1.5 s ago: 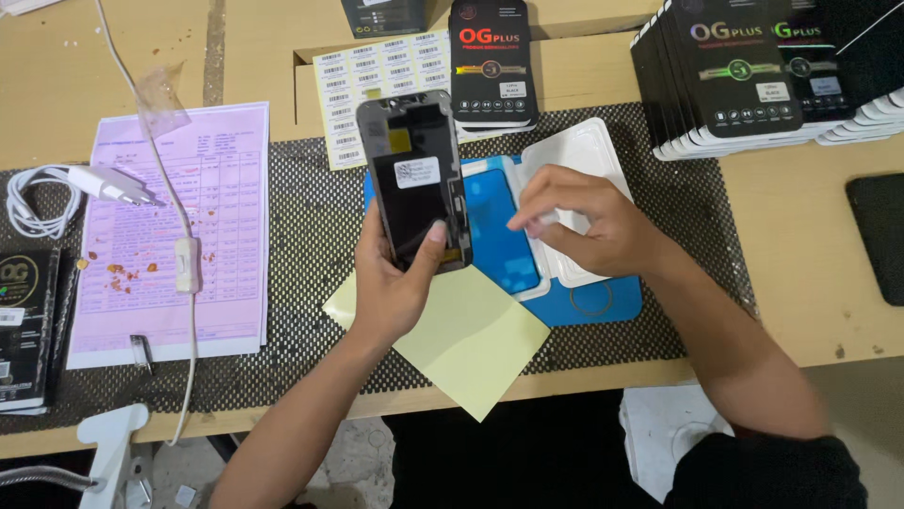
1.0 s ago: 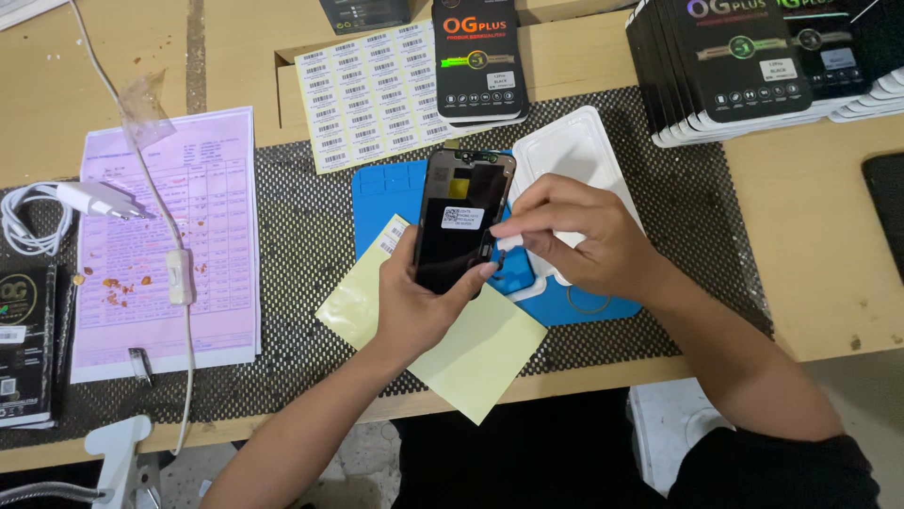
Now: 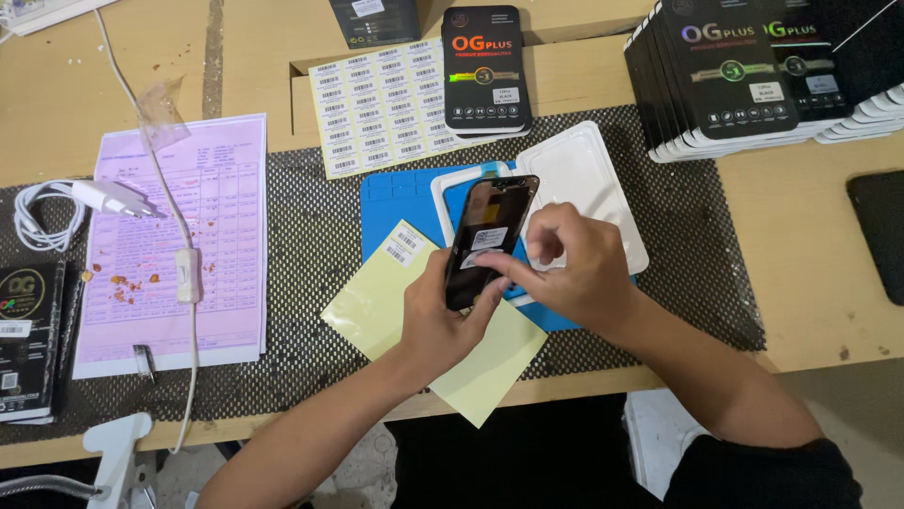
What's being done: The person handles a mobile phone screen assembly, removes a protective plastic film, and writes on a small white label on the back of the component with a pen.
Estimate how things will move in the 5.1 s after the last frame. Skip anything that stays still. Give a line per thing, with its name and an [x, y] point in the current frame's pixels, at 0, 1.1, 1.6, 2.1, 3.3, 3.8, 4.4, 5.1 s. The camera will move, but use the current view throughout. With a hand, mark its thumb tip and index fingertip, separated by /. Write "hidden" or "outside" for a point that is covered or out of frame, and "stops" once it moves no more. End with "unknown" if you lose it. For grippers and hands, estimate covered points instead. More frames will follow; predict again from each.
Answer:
phone screen assembly: [489, 238] [424, 228] [467, 239] [508, 276] [593, 262] [589, 260] stops
black OG Plus box with white inner tray: [548, 209] [546, 220] [477, 208] [454, 209] stops
black pen: hidden hidden hidden [625, 175] [713, 223] [698, 229] [670, 213] [667, 213]
small white barcode sticker: [482, 259] [428, 246] [458, 255] [505, 291] [579, 269] stops
left hand: [500, 277]/[474, 265] [408, 236]/[429, 227] [470, 268]/[466, 231] [526, 309]/[527, 274] [586, 323]/[577, 292] [588, 311]/[583, 286] stops
right hand: [490, 255]/[530, 239] [608, 178]/[608, 161] [545, 181]/[536, 158] [634, 211]/[640, 187] [609, 242]/[618, 240] [608, 237]/[628, 247] [594, 231]/[617, 251] [593, 227]/[619, 250]

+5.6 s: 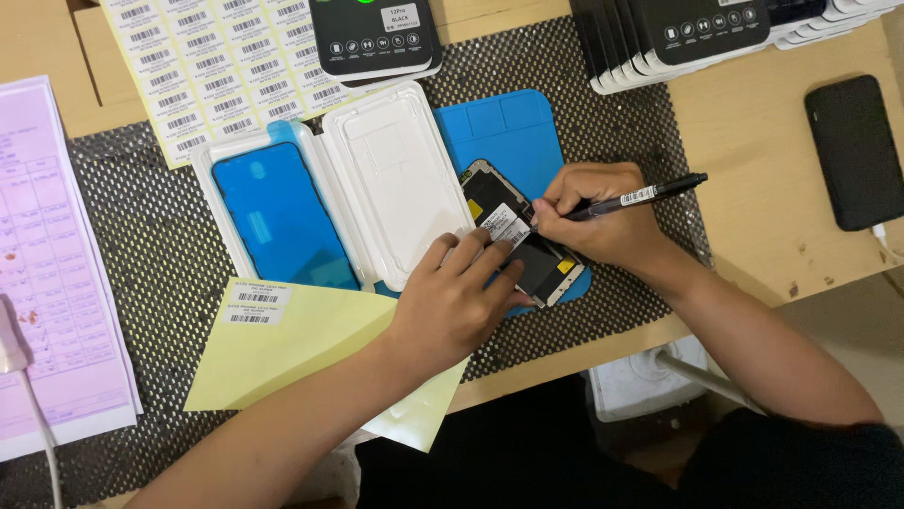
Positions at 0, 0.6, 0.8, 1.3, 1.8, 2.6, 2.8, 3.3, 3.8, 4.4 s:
phone screen assembly: [520, 233] [520, 234] [520, 233] [524, 260] [507, 254] [550, 195] [519, 129] [394, 205] [372, 215] [396, 212]
black OG Plus box with white inner tray: [336, 198] [336, 198] [336, 198] [336, 198] [346, 205] [339, 214] [345, 216] [338, 224] stops
black pen: [621, 201] [624, 205] [624, 206] [597, 152] [592, 194] stops
small white barcode sticker: [513, 235] [513, 235] [513, 235] [513, 235] [509, 229] [550, 177] [519, 121] [402, 195] [383, 201] [398, 199]
left hand: [529, 293]/[519, 266] [528, 293]/[519, 266] [527, 294]/[519, 267] [496, 279]/[474, 244] [359, 226]/[308, 167] [383, 248]/[336, 179] [384, 246]/[354, 180] [373, 241]/[360, 181] [371, 237]/[356, 194] [391, 229]/[372, 185]
right hand: [528, 198]/[563, 223] [531, 195]/[561, 223] [530, 195]/[565, 223] [583, 164]/[613, 134] [494, 253]/[527, 189] [564, 170]/[555, 162] [551, 111]/[531, 78] [465, 196]/[438, 166] [457, 204]/[439, 175] [462, 206]/[445, 158]

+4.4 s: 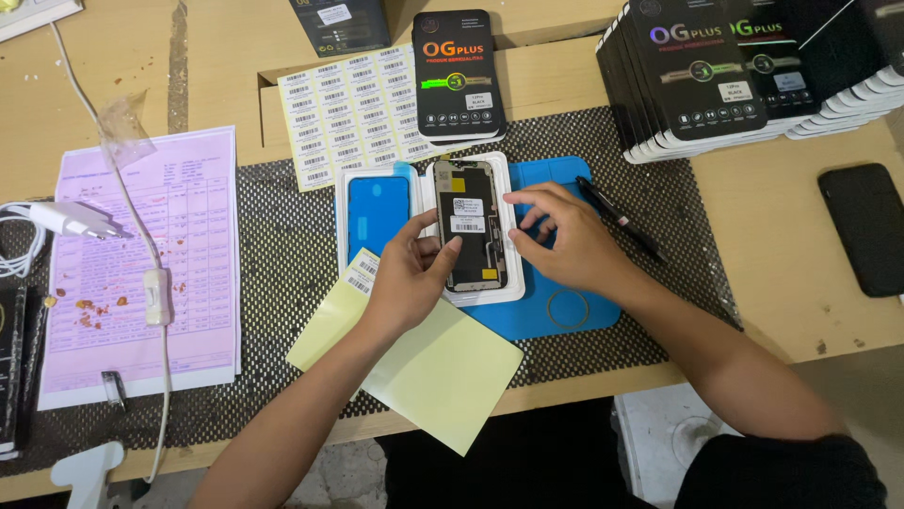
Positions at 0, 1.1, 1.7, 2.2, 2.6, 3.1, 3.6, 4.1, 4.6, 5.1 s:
left hand: [462, 243]/[449, 212] [464, 246]/[450, 214] [461, 249]/[439, 217] [461, 248]/[437, 207] [459, 248]/[435, 208] [466, 251]/[447, 219] [461, 272]/[454, 231] [462, 273]/[456, 231] [468, 275]/[484, 243] [468, 275]/[477, 248]
right hand: [516, 235]/[506, 198] [516, 235]/[506, 198] [512, 237]/[498, 207] [513, 238]/[498, 208] [509, 242]/[496, 211] [505, 245]/[492, 211] [503, 239]/[494, 213] [503, 239]/[495, 217] [498, 252]/[494, 243] [496, 247]/[496, 246]

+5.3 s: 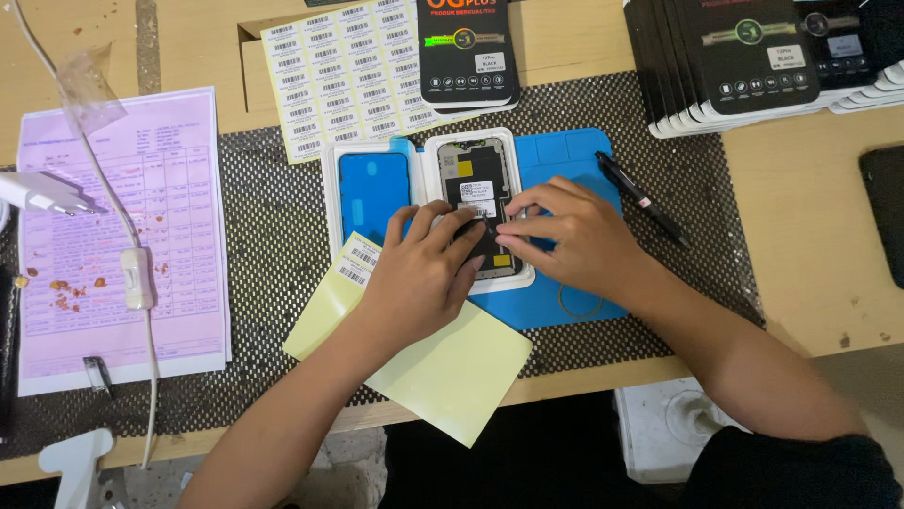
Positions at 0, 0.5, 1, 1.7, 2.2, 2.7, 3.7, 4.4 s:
left hand: [477, 261]/[483, 231] [473, 262]/[488, 239] [480, 263]/[490, 237] [505, 269]/[511, 232] [471, 249]/[474, 234] [379, 193]/[375, 198] [340, 231]/[303, 226] [347, 220]/[322, 197]
right hand: [505, 232]/[506, 232] [505, 247]/[504, 233] [513, 242]/[505, 223] [545, 230]/[545, 227] [512, 238]/[508, 231] stops

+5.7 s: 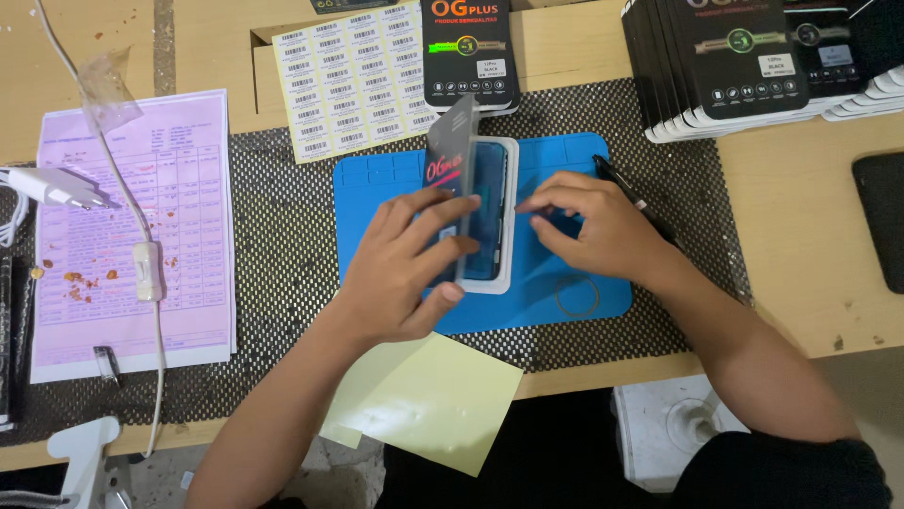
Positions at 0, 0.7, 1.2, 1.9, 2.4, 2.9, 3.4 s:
black OG Plus box with white inner tray: [466, 205] [434, 204] [430, 204] [425, 206] [456, 206] [468, 206] [469, 211]
blue adhesive film: [479, 212] [467, 210] [468, 212] [461, 212] [464, 212] hidden hidden
left hand: [459, 295]/[474, 254] [442, 246]/[417, 201] [463, 253]/[428, 206] [413, 228]/[377, 174] [442, 280]/[438, 199] [505, 297]/[505, 260] [448, 224]/[421, 195]
right hand: [532, 220]/[518, 213] [507, 240]/[492, 232] [504, 244]/[487, 231] [505, 244]/[490, 234] [534, 198]/[523, 191] [511, 220]/[504, 194] [510, 225]/[526, 195]

